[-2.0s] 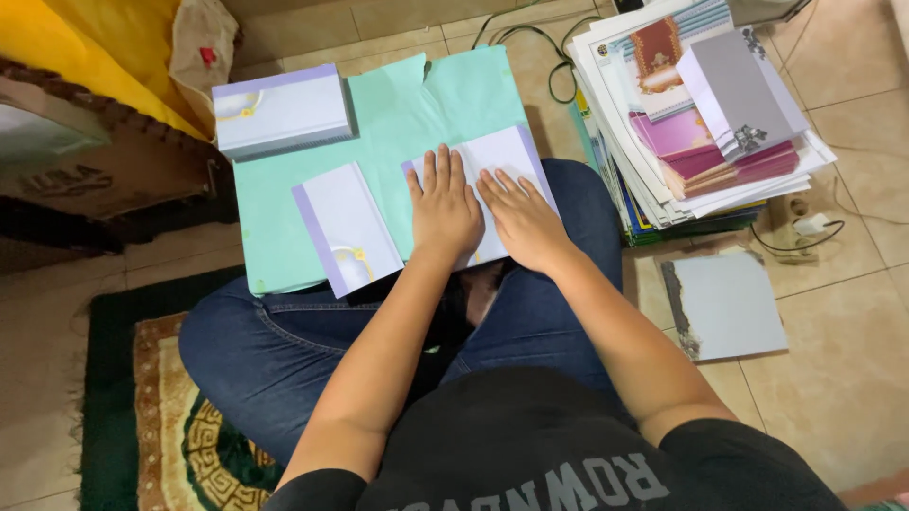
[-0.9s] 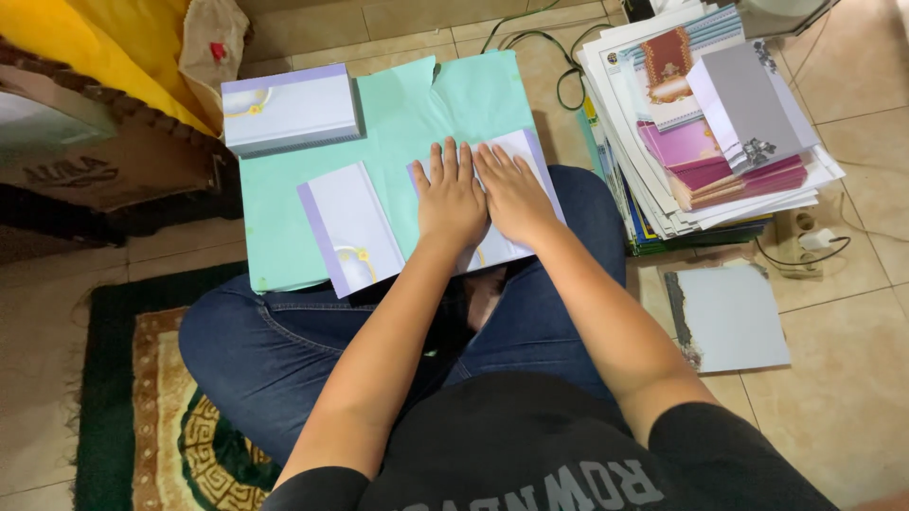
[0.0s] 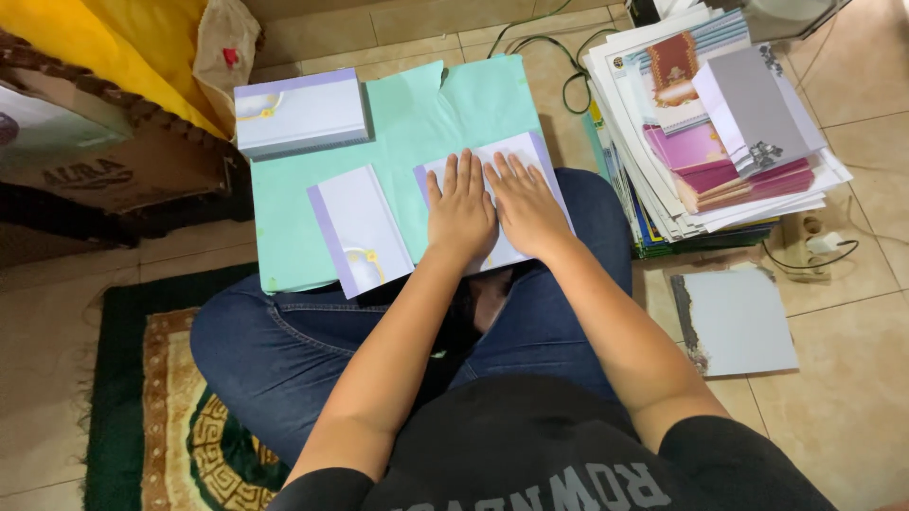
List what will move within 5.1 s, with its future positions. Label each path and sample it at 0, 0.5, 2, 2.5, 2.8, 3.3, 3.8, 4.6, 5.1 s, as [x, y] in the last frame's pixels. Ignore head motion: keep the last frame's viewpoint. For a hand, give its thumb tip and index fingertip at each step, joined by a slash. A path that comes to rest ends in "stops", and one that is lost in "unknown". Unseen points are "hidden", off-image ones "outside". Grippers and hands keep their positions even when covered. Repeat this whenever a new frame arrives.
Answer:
lavender invitation card with gold ornament: [457, 214] [458, 214] [456, 233] [354, 226] stops
stack of unfolded lavender cards: [511, 194] [511, 194] [511, 194] [511, 194] [511, 194] [504, 201] [504, 189] [486, 192] [509, 191]
left hand: [486, 196]/[475, 161] [479, 192]/[469, 158] [486, 290]/[501, 252] [400, 280]/[405, 241] [471, 227]/[462, 190] [488, 222]/[467, 178] [444, 207]/[431, 198] [496, 208]/[489, 175] [489, 187]/[482, 173]
right hand: [498, 201]/[485, 167] [499, 192]/[472, 161] [520, 204]/[507, 186] [514, 205]/[510, 191] [515, 205]/[511, 189] [551, 196]/[564, 177] [552, 205]/[554, 168] [535, 197]/[543, 182] [509, 215]/[499, 183]

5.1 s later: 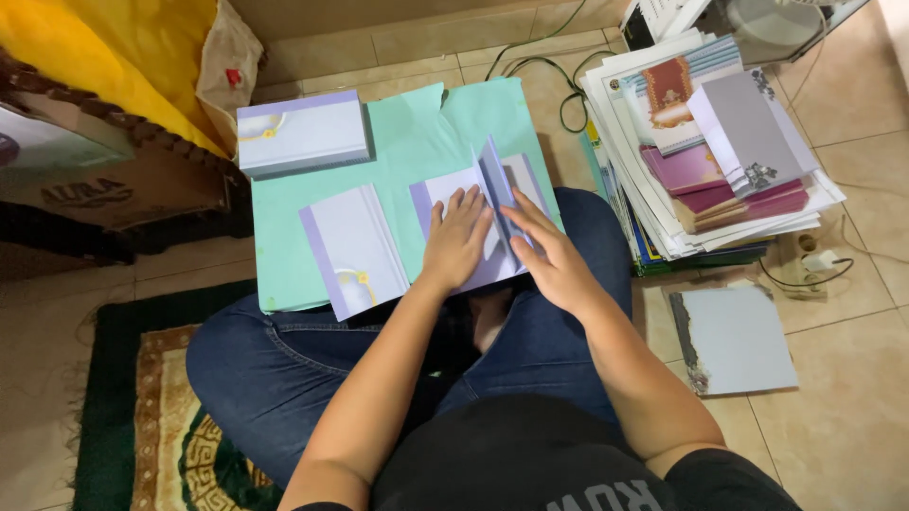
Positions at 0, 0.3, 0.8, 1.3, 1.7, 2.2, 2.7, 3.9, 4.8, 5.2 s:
lavender invitation card with gold ornament: [490, 220] [487, 222] [462, 226] [453, 235] stops
left hand: [490, 212]/[482, 196] [487, 211]/[488, 195] [459, 215]/[433, 172] [475, 215]/[471, 177] [472, 214]/[466, 180] [473, 212]/[465, 178] [475, 204]/[469, 171] [469, 204]/[455, 172] [473, 205]/[458, 173] [478, 206]/[472, 172]
right hand: [510, 240]/[500, 208] [500, 251]/[491, 227] [494, 257]/[480, 223] [508, 261]/[485, 230] [494, 225]/[475, 193] [491, 220]/[473, 186] [499, 243]/[485, 210] [500, 252]/[483, 219] [506, 255]/[495, 219] [503, 249]/[490, 214]

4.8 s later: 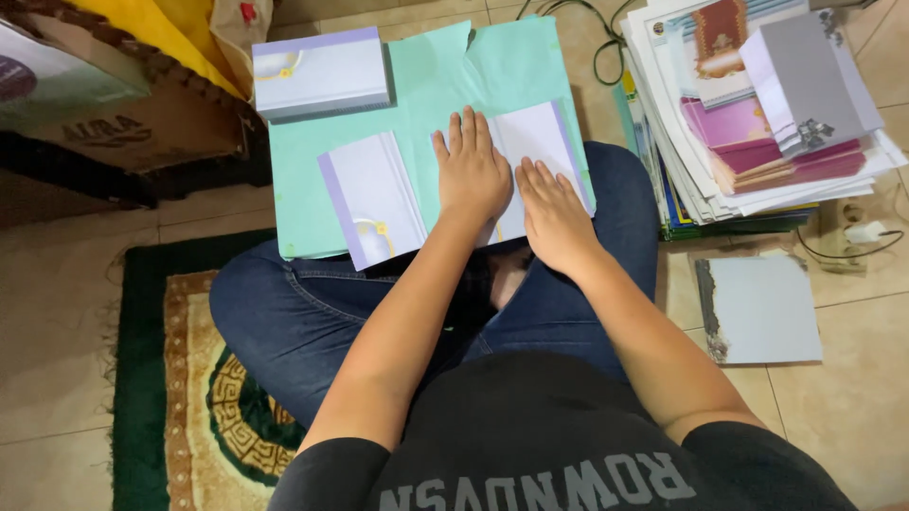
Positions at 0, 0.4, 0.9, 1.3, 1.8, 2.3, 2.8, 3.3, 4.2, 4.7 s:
lavender invitation card with gold ornament: [472, 185] [471, 185] [471, 185] [474, 182] [475, 184] [453, 186] [364, 200] stops
left hand: [496, 152]/[481, 117] [501, 153]/[496, 117] [496, 151]/[491, 117] [498, 152]/[488, 114] [516, 229]/[524, 195] [460, 238]/[475, 203] [392, 259]/[413, 231] [513, 194]/[512, 159] [501, 173]/[501, 156] [513, 177]/[501, 156]
right hand: [527, 207]/[517, 169] [525, 201]/[513, 163] [510, 154]/[499, 118] [526, 202]/[515, 164] [514, 147]/[496, 117] [513, 140]/[511, 122] [510, 142]/[507, 129] [527, 134]/[525, 129] [522, 193]/[513, 186] [551, 179]/[528, 183]

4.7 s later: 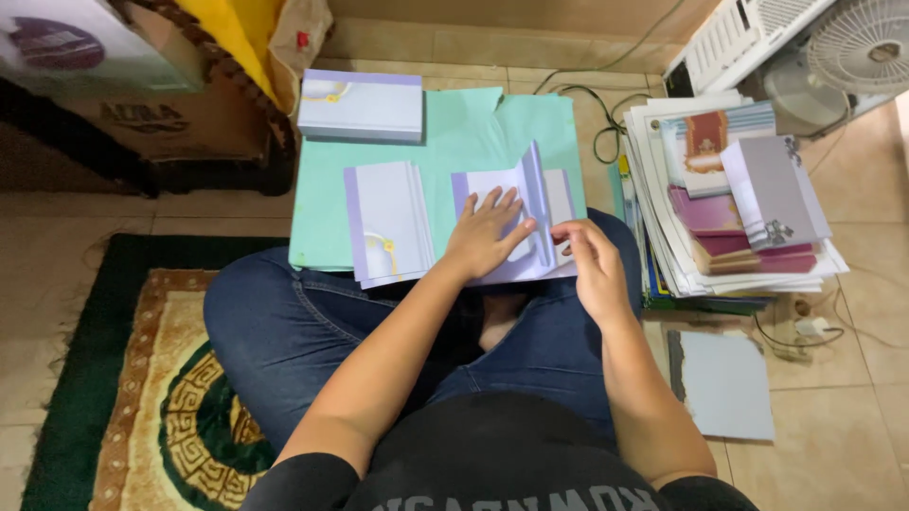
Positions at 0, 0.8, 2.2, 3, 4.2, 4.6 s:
lavender invitation card with gold ornament: [517, 220] [490, 228] stops
left hand: [536, 223]/[521, 204] [518, 223]/[519, 190] [506, 210]/[501, 176] [509, 210]/[505, 176] [507, 210]/[505, 176] [519, 212]/[513, 175]
right hand: [573, 229]/[551, 229] [531, 257]/[521, 224] [524, 218]/[513, 185] [525, 239]/[518, 203] [519, 211]/[511, 177] [529, 247]/[524, 214]

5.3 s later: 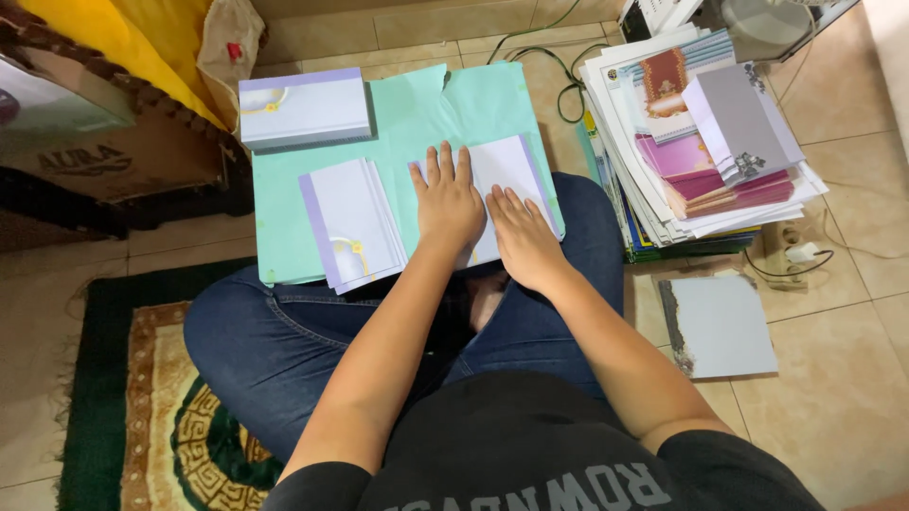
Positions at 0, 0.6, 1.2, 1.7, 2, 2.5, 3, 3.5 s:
right hand: [500, 231]/[488, 197] [500, 233]/[480, 202] [499, 223]/[476, 190] [486, 191]/[471, 157] [500, 228]/[485, 195] [489, 196]/[475, 162] [493, 206]/[469, 172] [505, 238]/[487, 205]

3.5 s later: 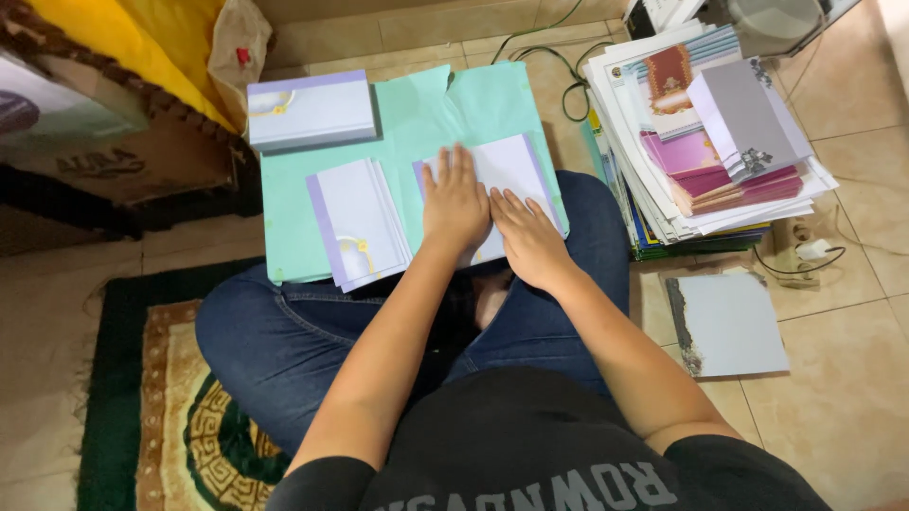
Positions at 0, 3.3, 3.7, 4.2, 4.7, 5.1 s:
lavender invitation card with gold ornament: [456, 212] [357, 209] stops
stack of unfolded lavender cards: [507, 194] [507, 194] [507, 194] [507, 194] [492, 197] [479, 200]
left hand: [479, 187]/[467, 154] [410, 258]/[409, 250] [482, 410]/[463, 409] [509, 258]/[504, 208] [520, 257]/[495, 203] [486, 206]/[494, 208]
right hand: [506, 234]/[489, 201] [723, 216]/[649, 225] [556, 240]/[523, 245] [526, 203]/[542, 182] [537, 211]/[546, 175] [497, 246]/[487, 200]

